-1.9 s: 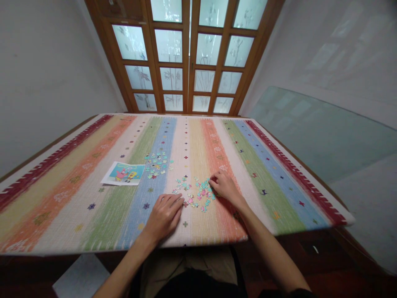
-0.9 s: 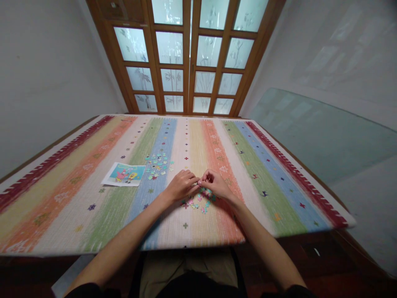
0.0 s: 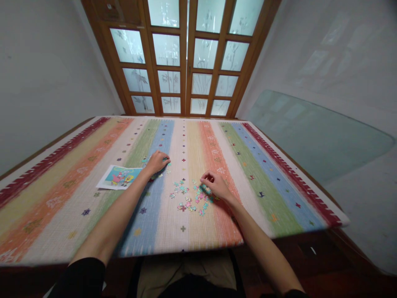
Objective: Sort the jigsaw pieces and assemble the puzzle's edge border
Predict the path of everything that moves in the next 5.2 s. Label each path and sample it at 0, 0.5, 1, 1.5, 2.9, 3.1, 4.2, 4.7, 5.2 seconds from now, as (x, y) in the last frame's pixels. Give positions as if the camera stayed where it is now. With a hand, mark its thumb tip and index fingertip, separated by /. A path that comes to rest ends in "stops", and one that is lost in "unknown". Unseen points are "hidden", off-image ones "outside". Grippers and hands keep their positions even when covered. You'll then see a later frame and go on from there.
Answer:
small blue patterned jigsaw piece: hidden (195, 183) (194, 182) (185, 170) (165, 152) (166, 156) stops
left hand: (169, 161)/(169, 163) (165, 160)/(171, 159) (193, 182)/(195, 183) (183, 169)/(185, 171) (166, 152)/(167, 153) (166, 150)/(169, 151) (170, 182)/(176, 183) (173, 185)/(177, 186) (176, 187)/(177, 187)
right hand: (202, 180)/(203, 181) (203, 180)/(204, 181) (207, 175)/(209, 177) (207, 175)/(210, 178) (207, 176)/(209, 178) (209, 176)/(210, 178) (210, 183)/(204, 186) (213, 183)/(208, 187) (211, 187)/(202, 189)

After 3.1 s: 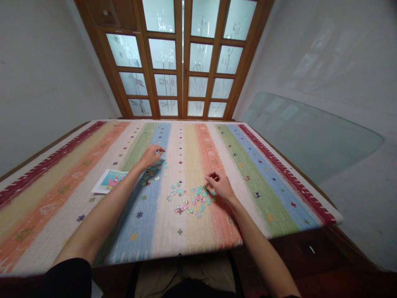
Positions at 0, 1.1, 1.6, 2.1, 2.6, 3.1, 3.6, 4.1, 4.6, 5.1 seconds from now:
small turquoise jigsaw piece: hidden hidden hidden hidden hidden (199, 185) (201, 185) (198, 181) (176, 166) (170, 166)
left hand: (163, 153)/(165, 154) (167, 185)/(173, 186) (170, 188)/(174, 189) (173, 189)/(175, 190) (173, 189)/(175, 189) (184, 188)/(187, 186) (202, 186)/(201, 188) (196, 184)/(197, 185) (175, 164)/(176, 164) (168, 164)/(172, 164)
right hand: (206, 178)/(207, 180) (207, 185)/(201, 188) (210, 185)/(205, 189) (208, 189)/(199, 192) (206, 188)/(197, 188) (216, 179)/(211, 179) (220, 179)/(213, 179) (220, 180)/(213, 180) (220, 179)/(214, 180) (223, 178)/(216, 178)

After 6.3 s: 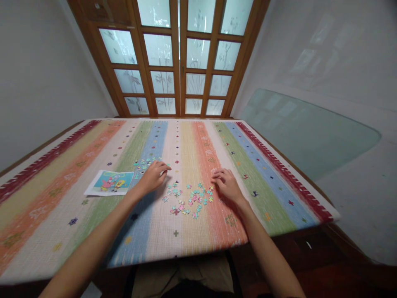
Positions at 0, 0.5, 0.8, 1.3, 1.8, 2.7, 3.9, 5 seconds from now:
left hand: (165, 172)/(170, 172) (166, 189)/(171, 188) (165, 190)/(170, 190) (165, 191)/(170, 190) (165, 191)/(171, 188) (165, 191)/(171, 188) (174, 192)/(177, 189) (142, 192)/(145, 192)
right hand: (216, 179)/(212, 180) (218, 188)/(212, 190) (219, 189)/(212, 192) (218, 190)/(211, 193) (212, 192)/(205, 194) (200, 194)/(197, 194) (185, 189)/(184, 192) (209, 181)/(206, 183)

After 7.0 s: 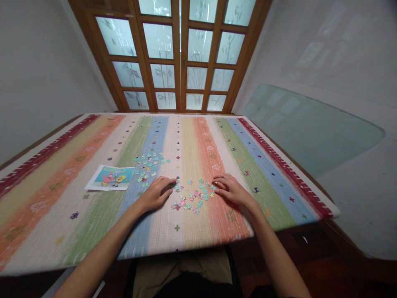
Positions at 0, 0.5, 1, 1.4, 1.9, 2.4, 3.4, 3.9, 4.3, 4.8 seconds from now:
left hand: (171, 190)/(177, 183) (171, 193)/(178, 187) (173, 195)/(178, 187) (177, 206)/(179, 189) (174, 204)/(178, 188) (177, 205)/(181, 188) (169, 203)/(174, 190) (171, 200)/(177, 193) (175, 201)/(181, 190) (180, 198)/(186, 186)
right hand: (215, 192)/(211, 186) (218, 196)/(214, 186) (223, 192)/(218, 186) (220, 192)/(215, 187) (220, 191)/(213, 189) (220, 192)/(211, 193) (218, 191)/(210, 190) (216, 191)/(206, 189) (218, 189)/(207, 187) (221, 191)/(211, 191)

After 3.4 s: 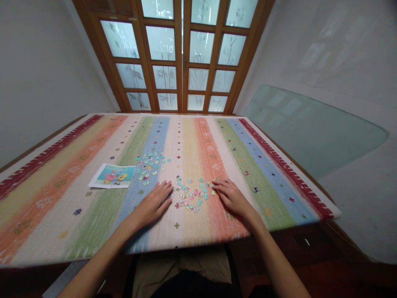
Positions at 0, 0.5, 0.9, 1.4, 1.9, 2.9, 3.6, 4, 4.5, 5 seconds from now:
left hand: (169, 201)/(175, 188) (171, 199)/(178, 191) (175, 200)/(182, 189) (180, 197)/(186, 185) (177, 201)/(178, 181) (178, 202)/(179, 182) (176, 193)/(181, 179) (173, 194)/(178, 179) (182, 193)/(185, 180) (174, 193)/(179, 183)

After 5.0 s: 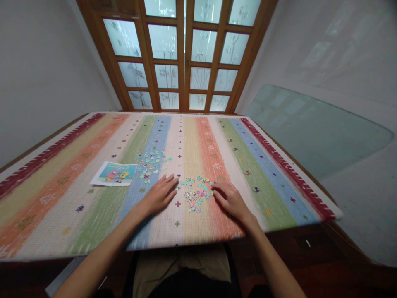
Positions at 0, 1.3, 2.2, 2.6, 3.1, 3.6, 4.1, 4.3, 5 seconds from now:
left hand: (175, 192)/(180, 182) (182, 190)/(188, 182) (188, 206)/(188, 194) (187, 209)/(188, 192) (187, 206)/(189, 191) (188, 212)/(189, 193) (189, 206)/(191, 190) (186, 206)/(188, 195) (185, 206)/(193, 200)
right hand: (216, 192)/(210, 189) (215, 194)/(210, 194) (214, 199)/(208, 199) (210, 211)/(202, 207) (209, 215)/(203, 207) (214, 211)/(207, 208) (214, 207)/(207, 205) (213, 206)/(206, 204) (200, 215)/(192, 208)

